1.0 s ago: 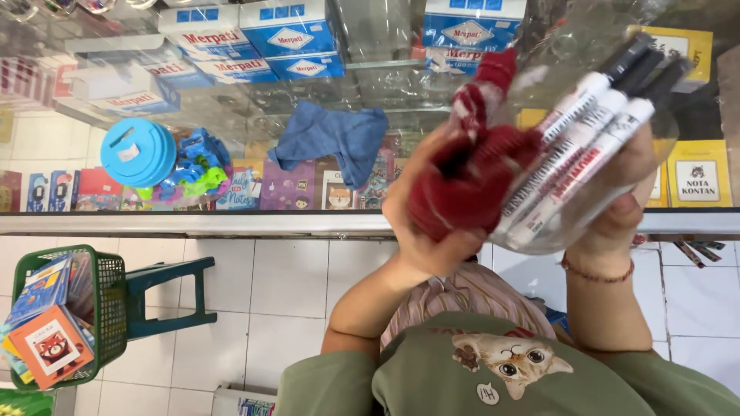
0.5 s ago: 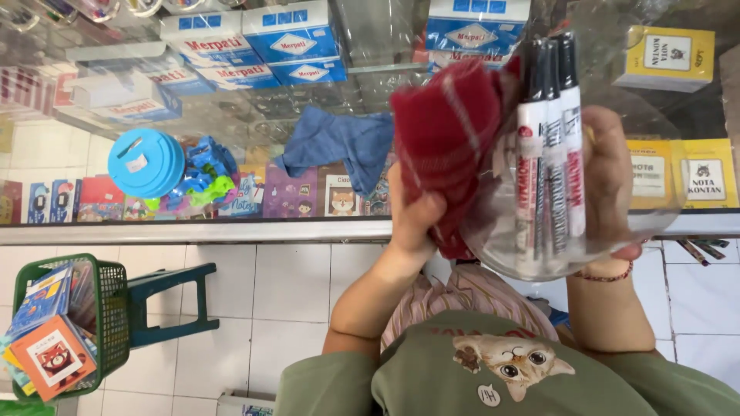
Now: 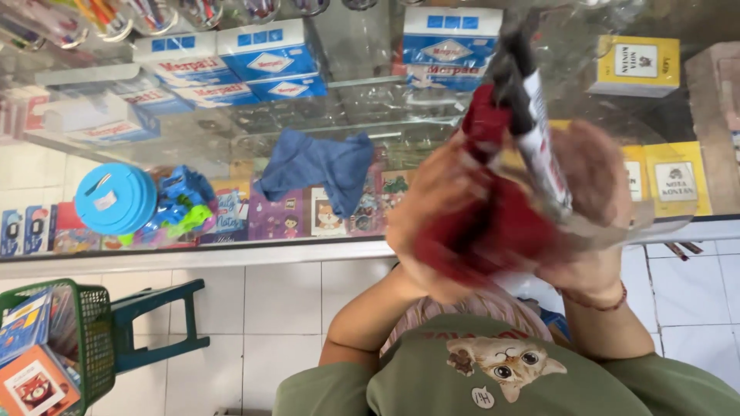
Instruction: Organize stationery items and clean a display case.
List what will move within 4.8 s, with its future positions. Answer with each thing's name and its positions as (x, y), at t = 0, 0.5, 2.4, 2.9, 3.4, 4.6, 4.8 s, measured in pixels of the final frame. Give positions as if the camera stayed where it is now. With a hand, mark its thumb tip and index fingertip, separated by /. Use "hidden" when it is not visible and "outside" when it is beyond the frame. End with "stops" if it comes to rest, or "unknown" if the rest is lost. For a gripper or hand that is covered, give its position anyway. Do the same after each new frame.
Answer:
clear plastic jar of markers: (555, 168) (609, 143) outside hidden hidden hidden hidden
red cloth with white stripes: (486, 220) (509, 185) (419, 104) stops
blue cloth: (317, 166) (317, 166) (317, 166) (322, 143) (258, 190) (477, 214) (626, 214)
blue-lidded jar of colorful sharpeners: (143, 203) (143, 203) (143, 203) (143, 203) (143, 203) (552, 201) outside
left hand: (479, 277)/(470, 195) (484, 163)/(530, 145) unknown
right hand: (539, 244)/(580, 129) (572, 216)/(720, 95) outside (528, 94)/(542, 48) (247, 136)/(223, 96) (454, 293)/(474, 167) (565, 278)/(610, 149)

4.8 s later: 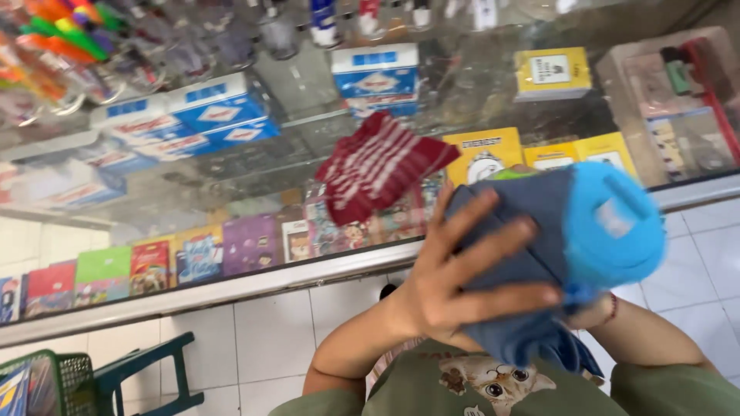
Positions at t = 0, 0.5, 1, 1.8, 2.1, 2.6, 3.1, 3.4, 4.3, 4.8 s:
blue cloth: (520, 260) (566, 177) (501, 227) (548, 233) (506, 190) (626, 174) (570, 210) (608, 172) (662, 287) (660, 219)
blue-lidded jar of colorful sharpeners: (584, 228) (688, 230) outside (708, 166) outside outside outside outside outside outside
left hand: (529, 348)/(551, 291) (584, 162)/(616, 132) (539, 207)/(526, 172) (606, 245)/(635, 264) (579, 212)/(563, 171) outside (680, 207)/(653, 173) outside (703, 245)/(726, 235) outside
right hand: (486, 323)/(497, 204) (653, 229)/(662, 158) (729, 238)/(701, 114) (688, 230)/(662, 146) (711, 191)/(685, 129) outside outside/(718, 162) outside/(720, 132) outside (739, 235)/outside

